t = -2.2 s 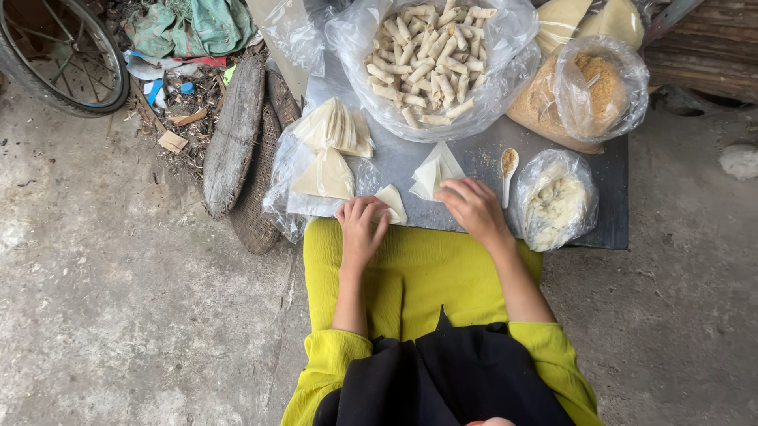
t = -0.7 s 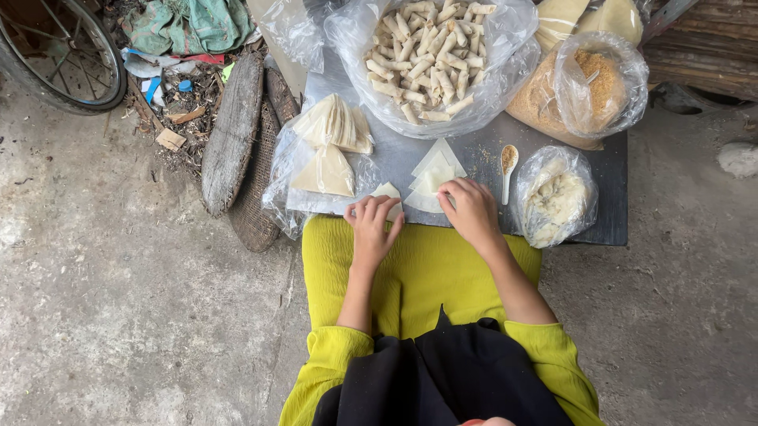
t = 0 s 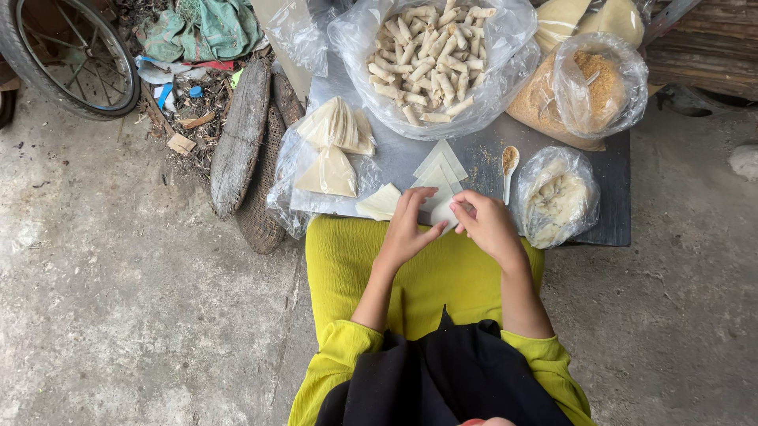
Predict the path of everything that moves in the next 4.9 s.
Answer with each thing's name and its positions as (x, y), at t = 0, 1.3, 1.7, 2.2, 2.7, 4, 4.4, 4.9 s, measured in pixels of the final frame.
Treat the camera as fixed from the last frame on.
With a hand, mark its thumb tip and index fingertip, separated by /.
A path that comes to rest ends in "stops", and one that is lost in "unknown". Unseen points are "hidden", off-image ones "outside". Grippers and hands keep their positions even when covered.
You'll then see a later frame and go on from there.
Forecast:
left hand: (441, 224)/(432, 194) (419, 228)/(419, 216) (415, 224)/(418, 215) (413, 217)/(414, 202) (425, 215)/(409, 186) (425, 215)/(410, 186) (427, 201)/(417, 173) (425, 200)/(418, 174)
right hand: (452, 207)/(452, 202) (548, 249)/(554, 223) (540, 266)/(538, 237) (521, 257)/(509, 238) (461, 203)/(438, 181) (459, 201)/(431, 171) (459, 187)/(432, 158) (464, 186)/(430, 159)

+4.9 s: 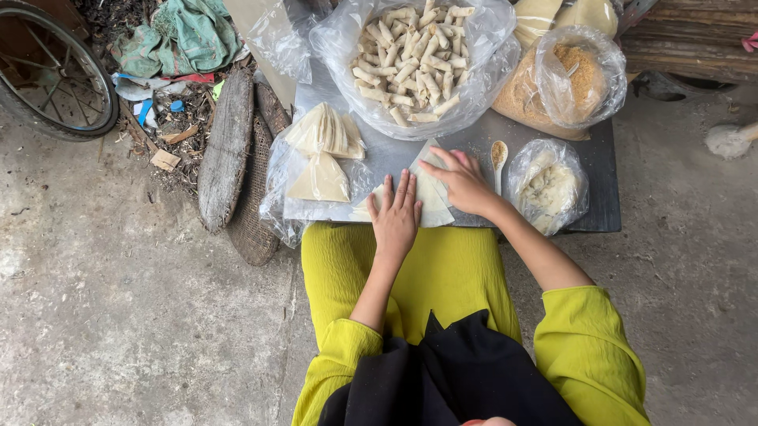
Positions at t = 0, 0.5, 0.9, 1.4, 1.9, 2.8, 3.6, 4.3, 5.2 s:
white plastic spoon: (497, 162) (497, 162) (497, 162) (497, 162) (499, 156) (541, 151) (563, 72) (529, 150) (444, 209)
left hand: (419, 201)/(411, 176) (420, 201)/(412, 175) (420, 201)/(411, 177) (419, 201)/(410, 176) (427, 234)/(417, 205) (413, 226)/(412, 214) (412, 220)/(413, 214) stops
right hand: (456, 185)/(421, 160) (459, 183)/(421, 167) (462, 158)/(435, 137) (465, 175)/(433, 153) (489, 185)/(494, 157) (579, 172)/(568, 165) (581, 71)/(569, 67) (568, 167)/(558, 161) (476, 217)/(470, 211)

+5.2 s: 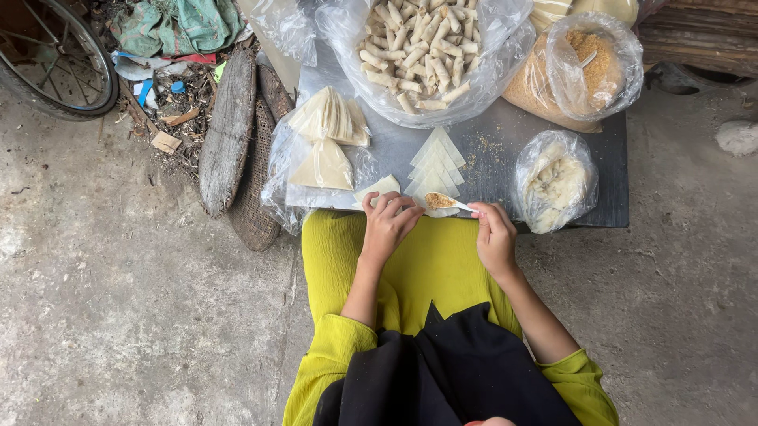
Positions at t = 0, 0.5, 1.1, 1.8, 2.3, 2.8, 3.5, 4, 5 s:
white plastic spoon: (448, 202) (456, 197) (478, 173) (475, 163) stops
triangular pastry wrapper: (437, 207) (436, 205) (434, 207) (434, 206) (434, 206) (432, 193) (432, 191) (432, 189) (429, 183)
left hand: (419, 215)/(421, 210) (421, 215)/(420, 209) (420, 217)/(427, 206) (422, 220)/(428, 206) (422, 212)/(423, 204) (424, 193)/(424, 190) (427, 195)/(424, 189) (427, 192)/(425, 186) (425, 186)/(424, 181)
right hand: (480, 211)/(474, 205) (488, 211)/(481, 204) (495, 203)/(496, 196) (440, 221)/(442, 202) (432, 216)/(438, 202) (437, 192)/(446, 185) (438, 194)/(437, 188) (437, 189)/(439, 185) (434, 187)/(436, 178)

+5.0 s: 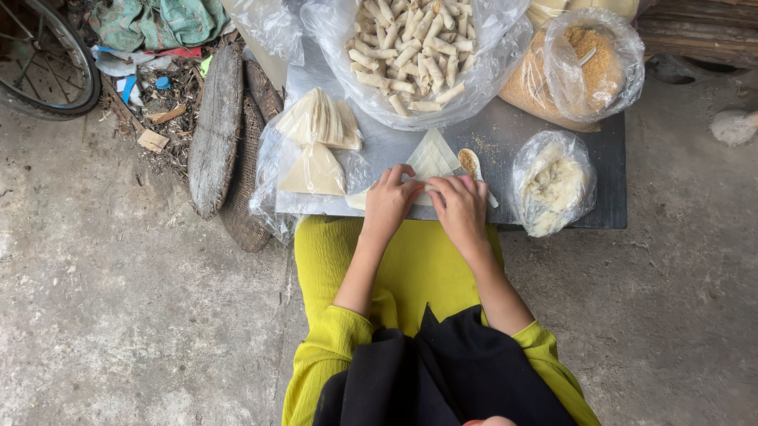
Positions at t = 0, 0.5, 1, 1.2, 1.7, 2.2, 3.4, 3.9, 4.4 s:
white plastic spoon: (473, 168) (473, 168) (473, 168) (473, 168) (473, 168) (473, 168) (434, 189) (593, 98) (606, 89)
triangular pastry wrapper: (424, 188) (426, 183) (427, 178) (427, 174) (471, 110) hidden hidden hidden hidden
left hand: (420, 190)/(419, 186) (420, 188)/(421, 180) (420, 183)/(426, 166) (421, 181)/(426, 154) (412, 205)/(413, 195) stops
right hand: (430, 192)/(431, 183) (430, 188)/(433, 180) (427, 183)/(432, 172) (430, 182)/(434, 165) (476, 122)/(480, 113) (475, 156)/(487, 138) (466, 204)/(463, 193) (616, 132)/(613, 121) (637, 97)/(623, 89)

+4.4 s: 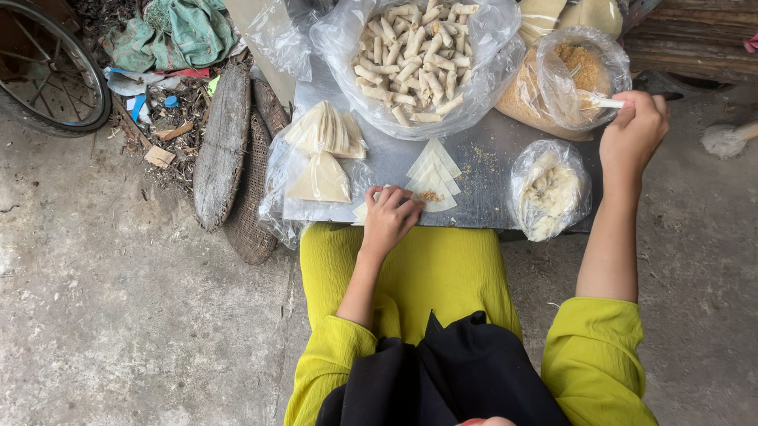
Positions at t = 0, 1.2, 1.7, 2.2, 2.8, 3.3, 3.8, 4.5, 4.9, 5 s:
white plastic spoon: (597, 102) (445, 195) (483, 176) stops
triangular pastry wrapper: (434, 198) (435, 203) (433, 199) (432, 198) (427, 198) (429, 189) (428, 188) stops
left hand: (418, 209)/(418, 205) (417, 210)/(417, 206) (419, 213)/(427, 193) (419, 210)/(425, 197) (418, 202)/(416, 197) (420, 192)/(422, 188) (425, 194)/(422, 187) (423, 189)/(424, 181) stops
right hand: (627, 110)/(613, 102) (476, 200)/(467, 193) (509, 191)/(510, 184) (443, 214)/(445, 202) (429, 209)/(432, 194) (434, 187)/(436, 183) (432, 192)/(433, 186) (431, 188)/(433, 180) stops

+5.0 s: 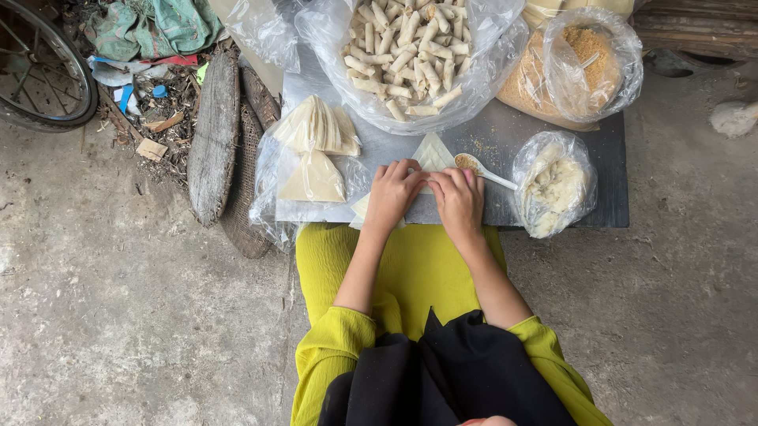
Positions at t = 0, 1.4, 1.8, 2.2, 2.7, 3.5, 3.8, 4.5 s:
white plastic spoon: (480, 169) (480, 169) (480, 169) (480, 169) (480, 169) (483, 173) (590, 118) (593, 94)
triangular pastry wrapper: (428, 180) (430, 188) (428, 186) (427, 178) (495, 92) hidden hidden hidden
left hand: (424, 184)/(424, 175) (424, 195)/(426, 184) (424, 197)/(428, 178) (421, 196)/(425, 172) (412, 197)/(416, 189) stops
right hand: (430, 183)/(433, 175) (430, 196)/(434, 185) (433, 190)/(435, 181) (426, 194)/(432, 172) (491, 100)/(505, 90) (498, 178)/(502, 178) (615, 132)/(608, 128) (610, 94)/(598, 89)

